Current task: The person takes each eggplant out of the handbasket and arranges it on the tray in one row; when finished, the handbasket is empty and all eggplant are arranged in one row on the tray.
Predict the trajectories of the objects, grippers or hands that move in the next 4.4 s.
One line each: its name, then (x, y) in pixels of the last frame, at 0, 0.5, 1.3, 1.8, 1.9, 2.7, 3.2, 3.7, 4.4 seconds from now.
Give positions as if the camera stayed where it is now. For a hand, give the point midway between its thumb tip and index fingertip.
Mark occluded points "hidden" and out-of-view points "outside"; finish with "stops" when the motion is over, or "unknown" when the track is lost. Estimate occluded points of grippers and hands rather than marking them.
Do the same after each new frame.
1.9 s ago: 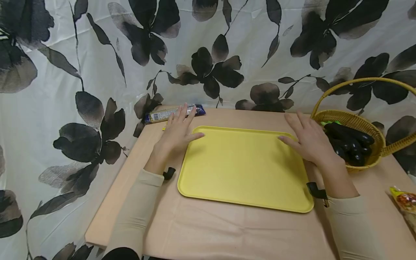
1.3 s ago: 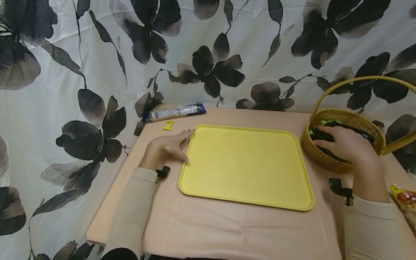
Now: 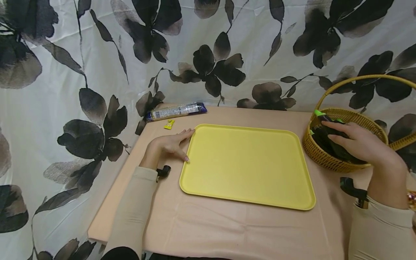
small dark eggplant with green stem: (332, 126) (308, 128) (266, 130) (243, 134) (239, 136) (216, 150) (208, 151) (202, 153) (195, 153)
right hand: (327, 128) (303, 123) (261, 127) (238, 131) (233, 134) (207, 148) (199, 149) (198, 148) (235, 130)

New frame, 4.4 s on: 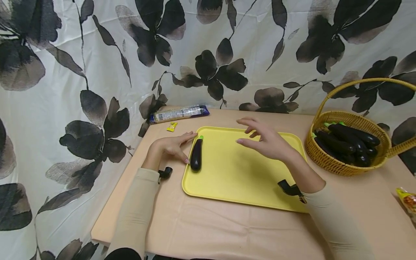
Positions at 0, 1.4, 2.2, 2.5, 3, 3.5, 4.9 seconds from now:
dark eggplant with purple and gray stem: (335, 143) (335, 143) (335, 143) (335, 143) (335, 142) (335, 142) (341, 129)
right hand: (236, 131) (323, 114) (329, 127) (329, 131) (330, 137) (331, 141) (338, 127)

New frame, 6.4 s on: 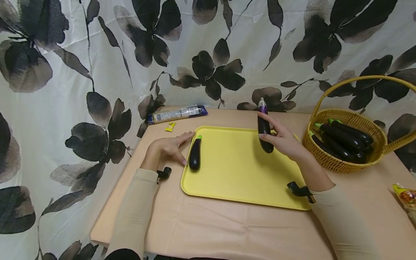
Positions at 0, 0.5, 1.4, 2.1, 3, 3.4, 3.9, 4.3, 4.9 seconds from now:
dark eggplant with purple and gray stem: (265, 129) (237, 141) (217, 152) (212, 153) (208, 155) stops
right hand: (259, 123) (229, 137) (206, 150) (203, 150) (203, 149) (228, 137) (273, 121) (295, 115) (323, 110)

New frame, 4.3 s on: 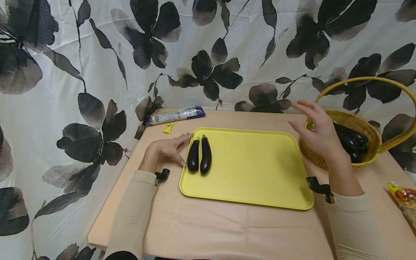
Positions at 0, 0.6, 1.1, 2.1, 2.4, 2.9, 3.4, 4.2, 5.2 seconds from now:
dark eggplant with green stem: (344, 142) (344, 142) (344, 142) (333, 133) (332, 134) (333, 128) (335, 122) (320, 112) (276, 128)
right hand: (291, 114) (319, 109) (327, 115) (332, 129) (332, 131) (331, 127) (334, 119) (319, 111) (270, 124)

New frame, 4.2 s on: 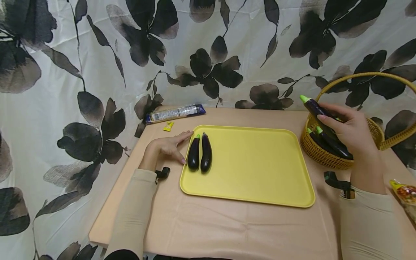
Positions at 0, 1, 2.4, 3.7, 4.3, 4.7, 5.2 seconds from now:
dark eggplant with green stem: (321, 113) (276, 129) (234, 147) (217, 154) stops
right hand: (320, 111) (270, 124) (227, 145) (212, 150) (241, 134) (264, 124) (290, 115)

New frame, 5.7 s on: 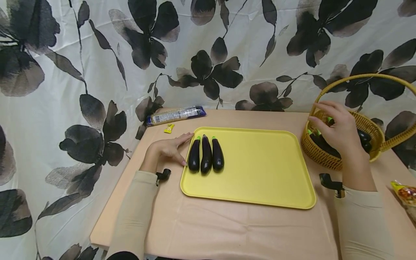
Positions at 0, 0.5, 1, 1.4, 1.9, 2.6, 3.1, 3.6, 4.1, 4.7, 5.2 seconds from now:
plump dark eggplant with green stem: (350, 128) (350, 128) (350, 128) (346, 126) (345, 129) (347, 129) (347, 125) (348, 121) (340, 114) (317, 112) (281, 121)
right hand: (314, 111) (326, 110) (337, 114) (343, 121) (345, 128) (351, 129) (348, 121) (348, 115) (339, 114) (314, 111) (277, 118)

